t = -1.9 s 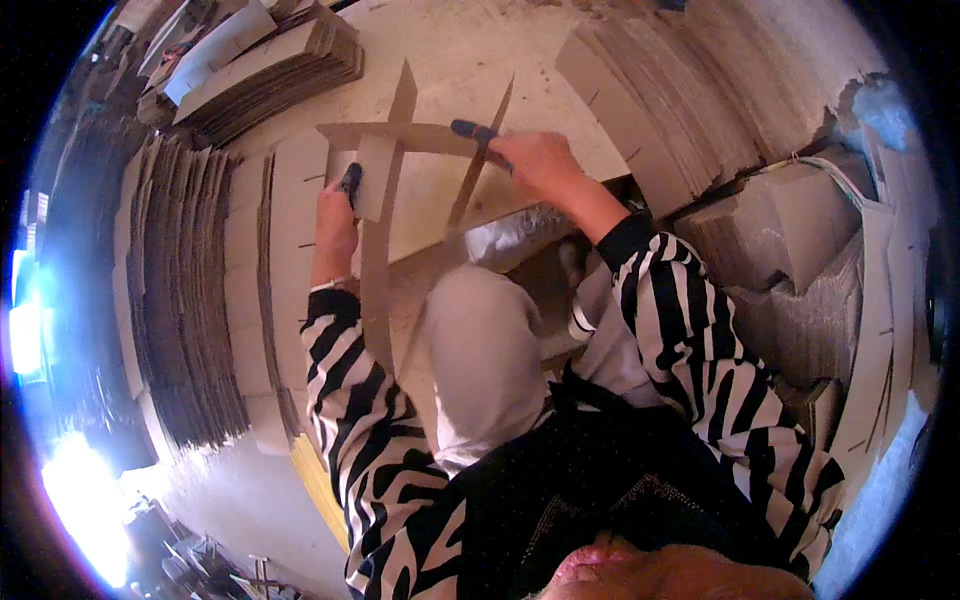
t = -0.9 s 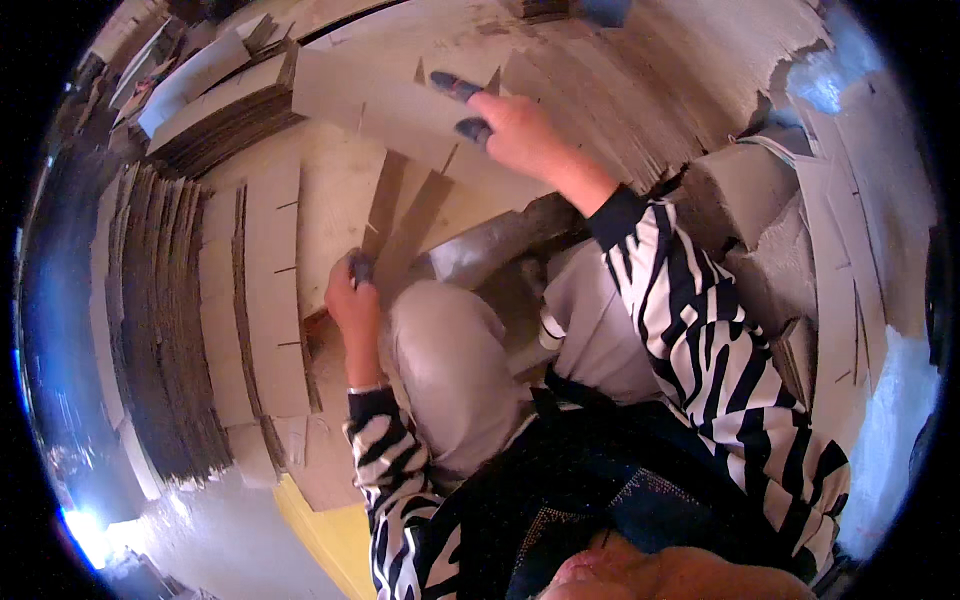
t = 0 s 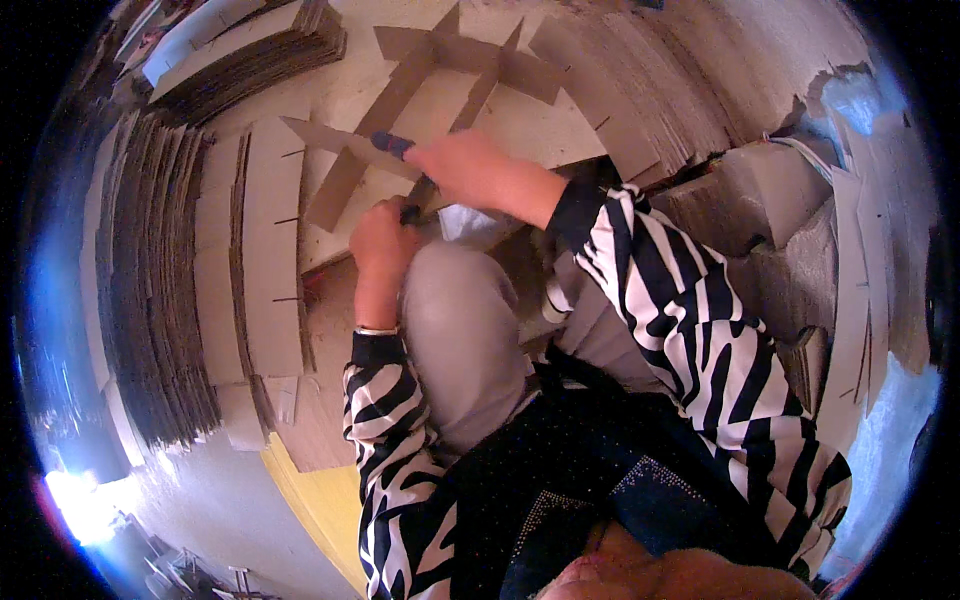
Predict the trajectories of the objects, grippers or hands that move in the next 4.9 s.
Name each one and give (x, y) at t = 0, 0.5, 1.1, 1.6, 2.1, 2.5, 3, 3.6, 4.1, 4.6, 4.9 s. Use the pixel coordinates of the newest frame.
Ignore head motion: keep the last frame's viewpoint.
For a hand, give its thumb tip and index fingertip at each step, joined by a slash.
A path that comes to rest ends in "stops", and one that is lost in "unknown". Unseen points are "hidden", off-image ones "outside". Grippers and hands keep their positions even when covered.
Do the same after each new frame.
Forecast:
short slotted cardboard strip: (468, 55) (468, 55) (468, 55) (468, 55) (468, 55) (468, 55) (461, 37) hidden hidden hidden hidden
long slotted cardboard strip: (379, 117) (379, 117) (366, 111) (372, 128) (378, 121) (399, 93) (372, 115) (452, 97) (165, 146) (205, 229) (186, 246)
long slotted cardboard strip: (466, 117) (472, 129) (451, 132) (451, 132) (451, 132) (451, 132) (445, 123) hidden hidden hidden hidden
short slotted cardboard strip: (378, 156) (395, 165) (396, 172) (396, 172) (396, 172) (396, 172) (383, 165) hidden hidden hidden hidden
short slotted cardboard strip: hidden (590, 97) (568, 65) (430, 81) (423, 88) (442, 88) (422, 98) hidden hidden hidden hidden
short slotted cardboard strip: hidden hidden hidden hidden hidden hidden hidden (603, 76) (576, 27) (461, 83) (432, 87)
left hand: (403, 224)/(403, 211) (405, 223)/(410, 201) (361, 147)/(349, 132) (352, 156)/(346, 143) (359, 152)/(353, 143) (396, 148)/(391, 132) (409, 165)/(412, 159) (425, 173)/(401, 126) (194, 199)/(182, 153) (224, 313)/(213, 292) (245, 236)/(227, 230)
right hand: (441, 170)/(421, 159) (461, 195)/(444, 182) (628, 88)/(624, 69) (484, 86)/(475, 65) (499, 109)/(474, 91) (492, 118)/(463, 99) (488, 131)/(477, 116) (485, 107)/(480, 89) (634, 83)/(635, 61) (518, 107)/(511, 87) (504, 132)/(494, 114)

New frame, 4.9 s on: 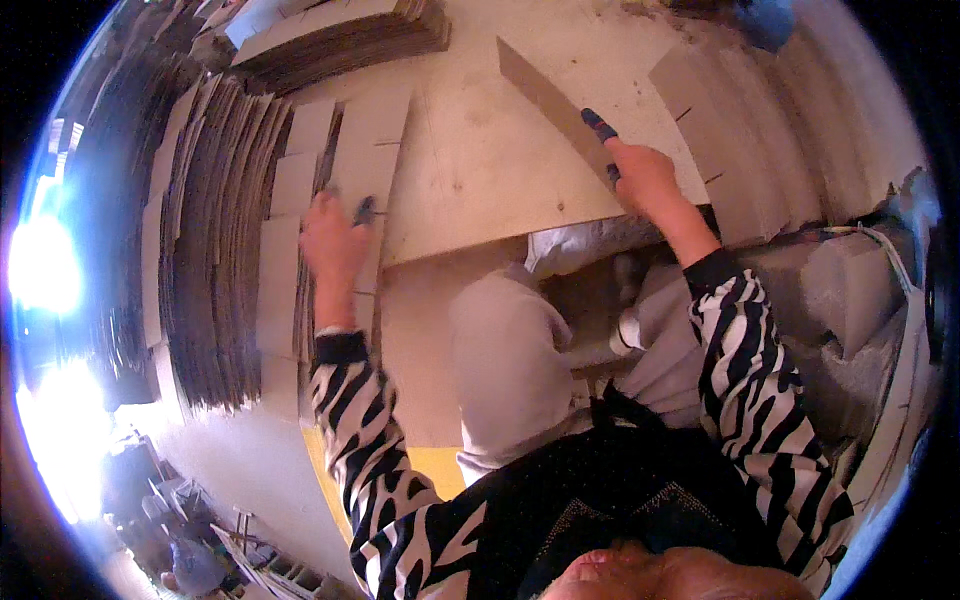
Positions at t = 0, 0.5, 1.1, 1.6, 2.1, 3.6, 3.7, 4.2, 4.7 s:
short slotted cardboard strip: (567, 120) (537, 105) (502, 106) (541, 138) (530, 140) (602, 106) stops
long slotted cardboard strip: (362, 195) (365, 211) (468, 226) (538, 229) (531, 245) (573, 204) stops
long slotted cardboard strip: hidden hidden hidden (385, 217) (440, 245) (513, 185) (493, 184) (478, 191) (525, 164)
short slotted cardboard strip: hidden hidden hidden hidden (696, 146) (712, 143) (687, 132) (521, 172) (516, 174)
left hand: (357, 222)/(338, 212) (380, 187)/(376, 177) (461, 174)/(462, 172) (481, 172)/(475, 174) (454, 259)/(450, 237) (453, 252)/(446, 233) (460, 234)/(450, 218) (438, 212)/(430, 202) (468, 220)/(449, 203)
right hand: (621, 172)/(614, 154) (597, 167)/(587, 157) (563, 177)/(549, 161) (587, 181)/(576, 164) (583, 182)/(568, 164) (720, 158)/(722, 138) (691, 137)/(687, 117) (561, 192)/(551, 168) (572, 201)/(553, 186)

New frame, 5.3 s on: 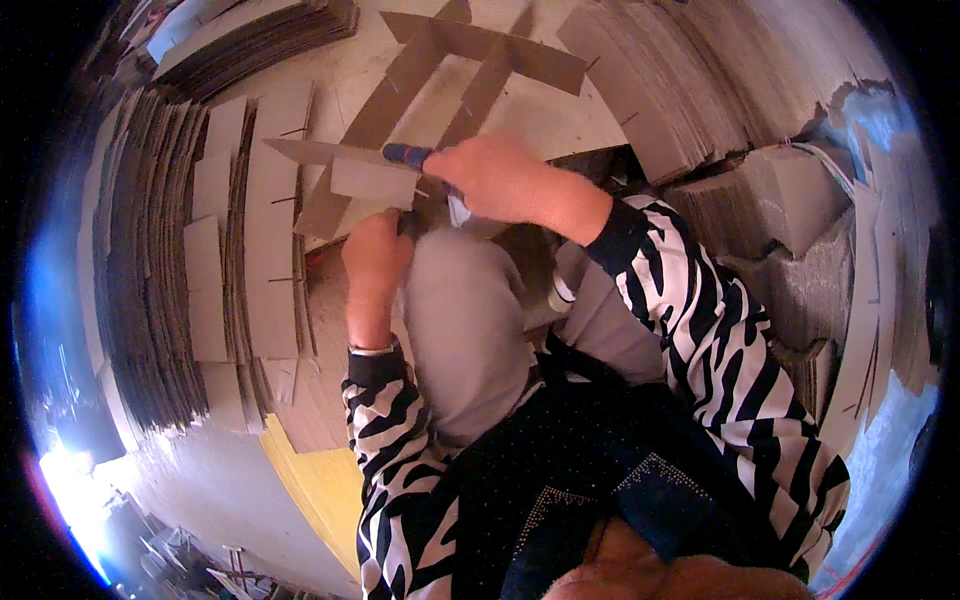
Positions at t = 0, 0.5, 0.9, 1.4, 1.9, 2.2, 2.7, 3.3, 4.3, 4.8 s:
long slotted cardboard strip: (375, 120) (375, 120) (375, 120) (376, 117) (371, 118) (377, 120) (372, 121) (391, 118) (423, 90) (200, 224)
short slotted cardboard strip: (375, 169) (384, 165) (397, 167) (398, 165) (406, 163) (402, 172) (402, 172) (402, 172) hidden hidden
short slotted cardboard strip: hidden hidden hidden hidden (620, 93) (605, 57) outside (441, 88) hidden hidden
left hand: (401, 232)/(396, 225) (411, 239)/(407, 229) (421, 225)/(416, 210) (333, 193)/(329, 164) (329, 180)/(328, 164) (325, 146)/(306, 123) (353, 154)/(344, 139) (371, 147)/(365, 131) (405, 141)/(395, 95) (214, 271)/(205, 251)
right hand: (468, 185)/(444, 175) (474, 192)/(458, 182) (500, 202)/(486, 194) (496, 202)/(478, 193) (496, 190)/(478, 181) (584, 109)/(590, 79) (606, 45)/(602, 25) (521, 130)/(501, 109) (572, 80)/(569, 59) (668, 112)/(671, 89)

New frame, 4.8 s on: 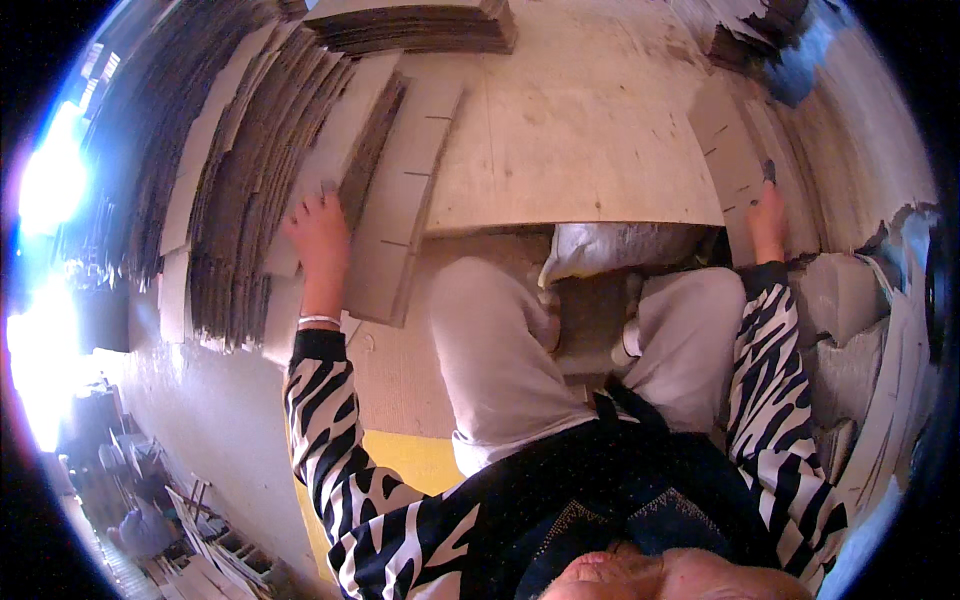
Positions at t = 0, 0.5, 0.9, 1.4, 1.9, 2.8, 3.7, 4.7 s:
long slotted cardboard strip: (330, 165) (332, 198) (332, 198) (332, 198) (332, 198) hidden hidden hidden
short slotted cardboard strip: (732, 165) (617, 138) (591, 140) (575, 124) (563, 120) (562, 144) (548, 139) (655, 112)
long slotted cardboard strip: (399, 202) (411, 183) (431, 185) (422, 186) (513, 241) (538, 256) (553, 223) (564, 225)
long slotted cardboard strip: hidden hidden hidden hidden (421, 200) (406, 210) (499, 214) (544, 196)
left hand: (328, 213)/(326, 191) (433, 172)/(414, 152) (450, 181)/(445, 165) (442, 177)/(438, 168) (510, 185)/(511, 180) (461, 175)/(447, 162) (494, 170)/(495, 182) (439, 252)/(449, 239)
right hand: (758, 203)/(764, 183) (670, 174)/(664, 161) (641, 194)/(631, 177) (628, 189)/(616, 172) (609, 182)/(601, 176) (629, 201)/(617, 174) (606, 197)/(593, 182) (744, 222)/(757, 199)

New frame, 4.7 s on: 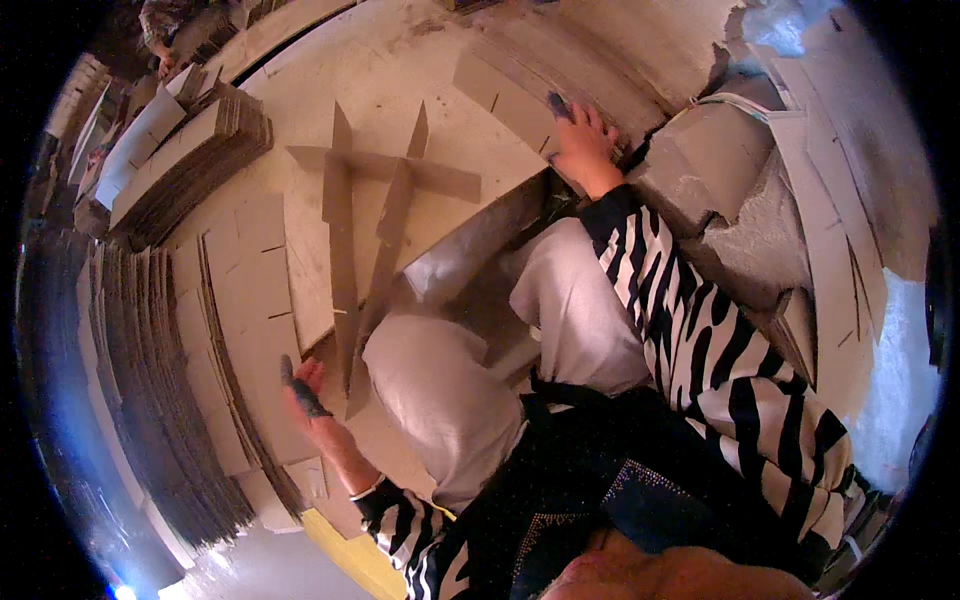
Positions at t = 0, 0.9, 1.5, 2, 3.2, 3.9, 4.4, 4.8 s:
long slotted cardboard strip: (382, 270) (382, 270) (382, 270) (390, 199) (382, 244) stops
long slotted cardboard strip: (341, 270) (302, 285) (303, 221) (307, 222) (318, 220) (306, 229) (301, 234) (308, 223)
short slotted cardboard strip: (518, 108) (312, 252) (315, 256) (322, 253) (350, 244) (345, 291) stops
short slotted cardboard strip: hidden hidden hidden hidden (524, 116) (404, 80) (338, 185) (342, 186)
left hand: (291, 387)/(295, 364) (305, 317)/(293, 313) (290, 290)/(276, 279) (357, 300)/(356, 286) (286, 300)/(278, 270) (300, 268)/(289, 257) (290, 266)/(284, 259) (296, 260)/(290, 253)
right hand: (548, 141)/(547, 111) (382, 238)/(358, 217) (396, 249)/(371, 243) (421, 252)/(407, 246) (437, 236)/(419, 217) (474, 97)/(468, 74) (411, 172)/(386, 165) (403, 204)/(393, 199)

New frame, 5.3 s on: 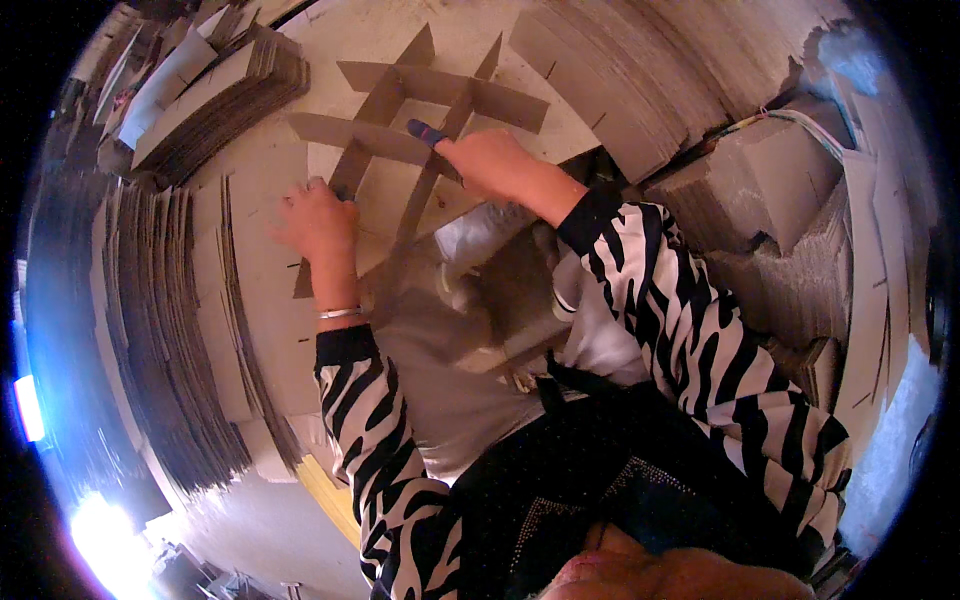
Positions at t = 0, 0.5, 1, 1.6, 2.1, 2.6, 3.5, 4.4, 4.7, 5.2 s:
long slotted cardboard strip: (350, 171) (353, 157) (393, 146) (213, 322) (217, 332) stops
short slotted cardboard strip: hidden hidden hidden (572, 93) (570, 89) (488, 60) (335, 174) (403, 133) (369, 153) (373, 181)
long slotted cardboard strip: hidden hidden hidden (288, 281) (288, 281) (337, 257) (387, 257) (407, 249) (395, 252) (404, 249)
long slotted cardboard strip: hidden hidden hidden hidden hidden (265, 291) (265, 291) (261, 281) (280, 280) (347, 259)
left hand: (331, 197)/(320, 186) (346, 174)/(337, 144) (410, 216)/(399, 168) (235, 374)/(219, 345) (277, 315)/(254, 297) (373, 282)/(346, 258) (382, 239)/(384, 229) (276, 259)/(258, 263) (291, 263)/(279, 248) (323, 228)/(334, 220)
right hand: (467, 171)/(454, 158) (464, 164)/(448, 157) (411, 168)/(405, 164) (452, 147)/(441, 145) (623, 129)/(628, 97) (557, 91)/(543, 66) (435, 195)/(415, 184) (473, 167)/(459, 146) (452, 177)/(435, 163) (443, 188)/(427, 185)

